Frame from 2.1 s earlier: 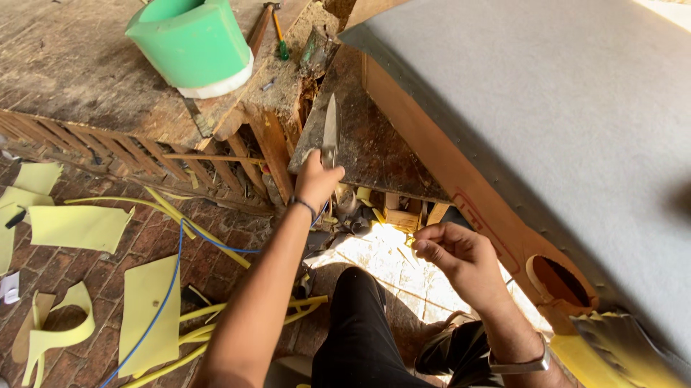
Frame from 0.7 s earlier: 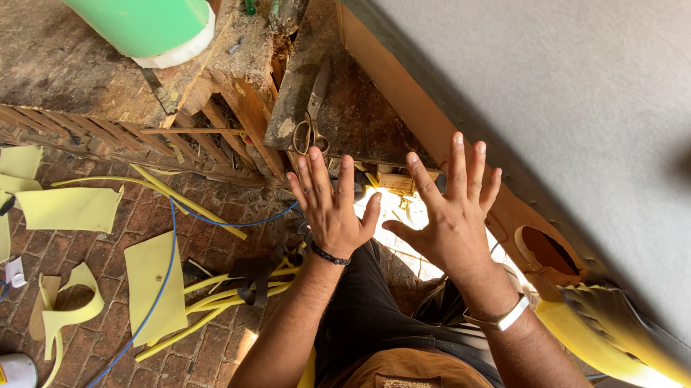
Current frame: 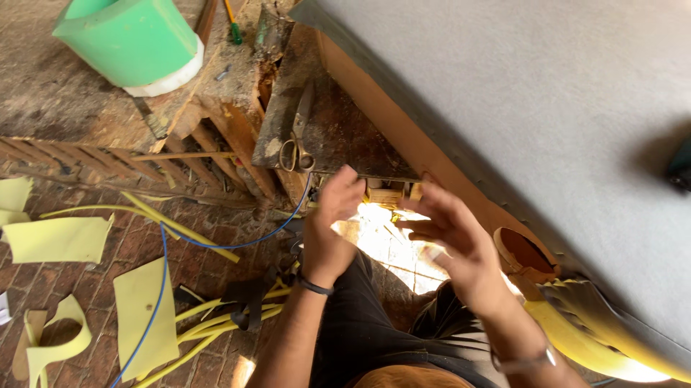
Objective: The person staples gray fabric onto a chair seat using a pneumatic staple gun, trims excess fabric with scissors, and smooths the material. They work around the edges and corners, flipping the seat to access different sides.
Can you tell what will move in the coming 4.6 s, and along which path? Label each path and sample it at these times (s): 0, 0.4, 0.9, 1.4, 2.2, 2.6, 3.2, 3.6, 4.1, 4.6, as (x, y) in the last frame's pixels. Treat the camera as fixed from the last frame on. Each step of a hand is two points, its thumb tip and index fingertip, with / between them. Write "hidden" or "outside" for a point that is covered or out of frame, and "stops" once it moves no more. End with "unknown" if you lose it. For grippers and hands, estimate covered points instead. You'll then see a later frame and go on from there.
blue pneumatic staple gun: (680, 164) (680, 164) (680, 164) outside outside outside hidden hidden hidden hidden
gray upholstered chair seat: (540, 119) (540, 119) (540, 119) (540, 119) (540, 119) (540, 119) (632, 110) outside outside outside
left hand: (363, 210)/(347, 173) (434, 287)/(439, 251) (482, 302)/(482, 278) (466, 292)/(467, 275) (440, 330)/(448, 317) (438, 310)/(445, 298) (396, 109)/(385, 78) (406, 41)/(385, 14) (422, 24)/(399, 39) (500, 269)/(469, 280)
right hand: (424, 251)/(416, 192) outside outside outside outside outside (640, 250)/(659, 237) outside outside outside

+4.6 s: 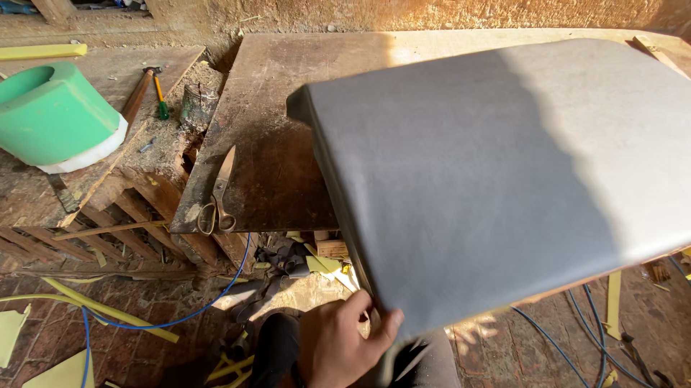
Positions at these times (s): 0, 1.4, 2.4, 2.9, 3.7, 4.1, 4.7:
blue pneumatic staple gun: hidden hidden hidden outside (295, 308) (295, 296) (506, 362)
gray upholstered chair seat: (507, 172) (433, 157) (427, 205) (414, 193) stops
left hand: (381, 291)/(362, 307) (309, 198)/(264, 173) (271, 235)/(258, 231) (250, 242)/(239, 227) (274, 232)/(273, 226) (273, 232)/(273, 227) (335, 205)/(324, 168)
right hand: (653, 223)/outside (568, 147)/(559, 152) (320, 283)/(315, 241) outside (317, 333)/(310, 283) (307, 307)/(311, 278) (457, 360)/(472, 361)

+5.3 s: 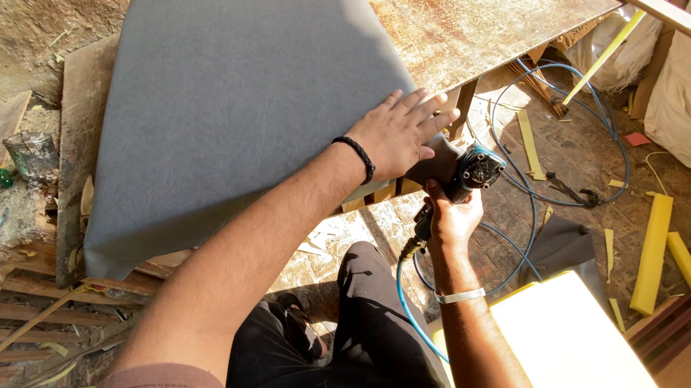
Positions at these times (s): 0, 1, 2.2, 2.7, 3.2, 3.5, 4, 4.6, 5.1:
blue pneumatic staple gun: (466, 178) (443, 215) (392, 234) (369, 234) (347, 232) (324, 245) (304, 246) (272, 256) (292, 259)
left hand: (434, 150)/(448, 110) (450, 150)/(450, 139) (323, 176)/(318, 139) (298, 205)/(304, 213) (297, 195)/(301, 215) (253, 213)/(257, 228) (222, 222)/(228, 236) (204, 225)/(209, 233) (190, 268)/(196, 272)
right hand: (432, 184)/(452, 177) (427, 232)/(433, 226) (382, 253)/(392, 250) (354, 260)/(368, 258) (359, 257)/(357, 219) (330, 270)/(328, 226) (323, 272)/(306, 229) (297, 273)/(270, 237) (316, 282)/(299, 243)

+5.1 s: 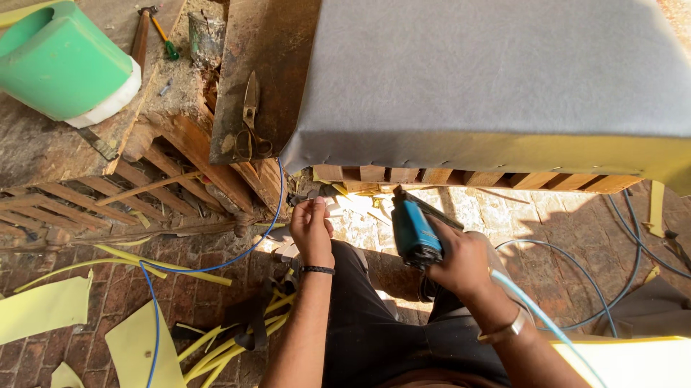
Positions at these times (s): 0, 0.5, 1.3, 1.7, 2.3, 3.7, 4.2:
metal scissors: (249, 116) (249, 116) (249, 116) (249, 116) (249, 116) (249, 116) (210, 106)
blue pneumatic staple gun: (419, 226) (580, 232) (482, 217) (514, 241) (493, 218) (546, 172) (324, 28)
gray upholstered chair seat: (491, 70) (491, 70) (395, 25) (388, 43) stops
left hand: (321, 199)/(324, 205) (473, 165)/(460, 149) (373, 106)/(364, 77) (463, 181)/(455, 168) (463, 147)/(506, 120) (359, 145)/(373, 144) (243, 121)/(214, 105)
right hand: (435, 258)/(433, 214) (551, 248)/(566, 250) (470, 240)/(479, 229) (505, 249)/(493, 244) (491, 225)/(467, 209) (509, 213)/(511, 182) (306, 82)/(317, 19)

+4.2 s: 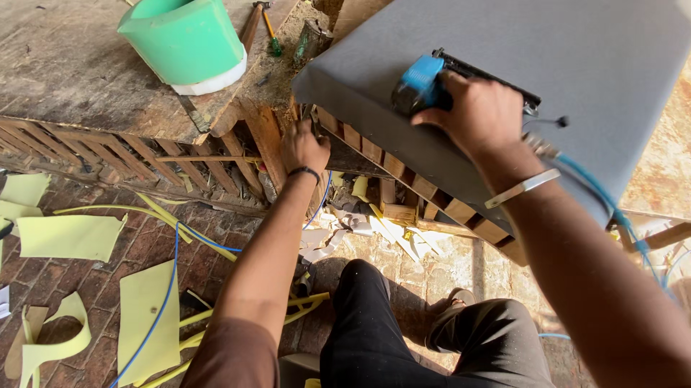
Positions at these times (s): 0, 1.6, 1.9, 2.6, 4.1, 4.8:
blue pneumatic staple gun: (448, 86) hidden (426, 103) (455, 130) (663, 204) (589, 291)
gray upholstered chair seat: (513, 92) (513, 92) (513, 92) (528, 77) outside (668, 210)
left hand: (328, 136)/(307, 115) outside outside (354, 58)/(336, 42) (545, 267)/(530, 248) (529, 246)/(528, 244)

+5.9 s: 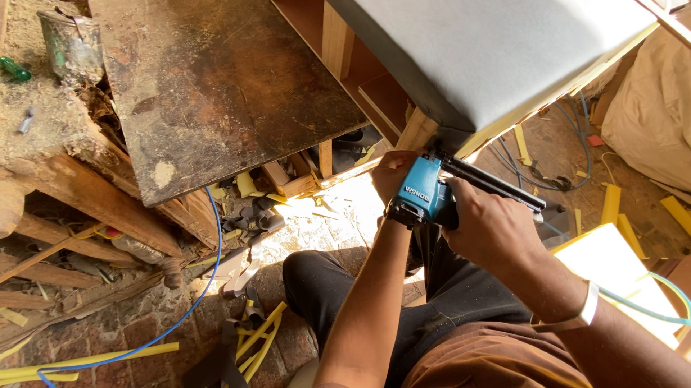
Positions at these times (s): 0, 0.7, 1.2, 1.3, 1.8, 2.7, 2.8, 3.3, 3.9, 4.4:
blue pneumatic staple gun: (441, 191) (438, 194) (441, 190) (447, 189) (441, 204) (374, 214) (379, 226) (393, 219) (421, 199) (573, 262)
left hand: (421, 153)/(417, 155) (368, 176)/(365, 183) (368, 182)/(365, 190) (372, 181)/(369, 189) (378, 184)/(384, 189) (365, 253)/(328, 208) (394, 266)/(347, 223) (396, 264)/(383, 250) (393, 241)/(406, 240) (425, 235)/(428, 233)
right hand: (447, 222)/(456, 186) (437, 225)/(446, 171) (438, 227)/(459, 176) (449, 228)/(464, 180) (447, 240)/(456, 193) (383, 224)/(355, 213) (392, 234)/(370, 229) (409, 228)/(385, 224) (433, 227)/(391, 210) (559, 290)/(579, 254)

